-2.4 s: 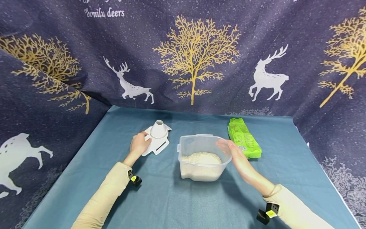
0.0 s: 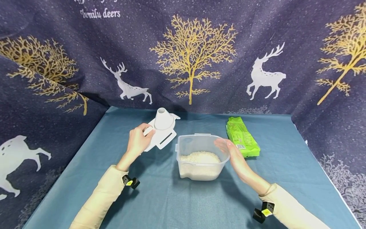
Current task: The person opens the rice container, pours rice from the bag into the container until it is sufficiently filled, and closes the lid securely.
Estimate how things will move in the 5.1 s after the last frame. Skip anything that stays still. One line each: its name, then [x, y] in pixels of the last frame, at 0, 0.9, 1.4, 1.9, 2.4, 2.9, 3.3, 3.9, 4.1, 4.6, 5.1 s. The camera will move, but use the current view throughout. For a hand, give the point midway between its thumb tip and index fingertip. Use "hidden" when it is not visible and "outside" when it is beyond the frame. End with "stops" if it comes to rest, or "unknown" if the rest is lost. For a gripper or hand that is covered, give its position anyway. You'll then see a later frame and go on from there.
white lid with spout: [160, 131] [159, 129] [161, 128] [164, 129] [168, 132] [175, 136] [179, 139] [187, 141] [191, 141] [199, 143] [200, 144]
left hand: [151, 129] [150, 126] [152, 126] [154, 127] [159, 130] [164, 134] [169, 136] [178, 137] [181, 137] [190, 139] [192, 140]

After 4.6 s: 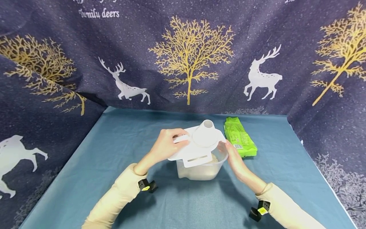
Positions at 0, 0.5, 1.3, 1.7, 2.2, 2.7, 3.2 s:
white lid with spout: [197, 142] [199, 144] [202, 148] stops
left hand: [188, 139] [190, 140] [197, 145] [199, 145] stops

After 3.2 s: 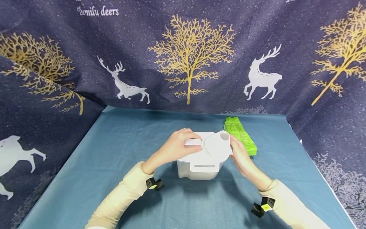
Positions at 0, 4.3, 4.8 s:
left hand: [201, 146] [186, 135] [186, 135]

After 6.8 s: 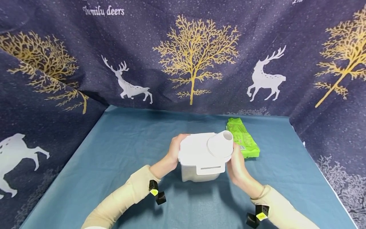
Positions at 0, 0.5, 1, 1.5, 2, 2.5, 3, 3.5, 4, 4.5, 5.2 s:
left hand: [191, 137] [189, 139] [191, 141] [190, 142] [189, 144] [187, 143] [187, 143] [183, 144] [185, 145] [185, 146] [187, 148]
right hand: [228, 142] [228, 143] [229, 143] [225, 142] [226, 142] [222, 140] [220, 137] [218, 133] stops

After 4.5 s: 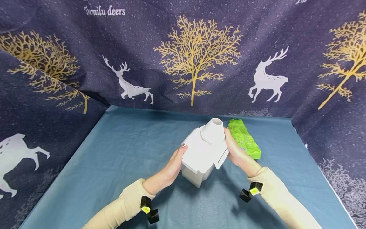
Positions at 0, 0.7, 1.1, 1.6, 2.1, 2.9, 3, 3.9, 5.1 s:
clear plastic rice container: [198, 174] [199, 175] [199, 175] [200, 174] [200, 175] [201, 175] [201, 175] [204, 175] [206, 175]
left hand: [185, 147] [187, 149] [190, 149] [190, 149] [191, 150] [191, 151] [191, 151] [193, 153] [193, 155]

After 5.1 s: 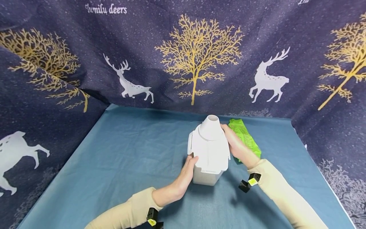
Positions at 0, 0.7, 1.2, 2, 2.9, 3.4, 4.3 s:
left hand: [193, 154] [189, 132] [196, 129] stops

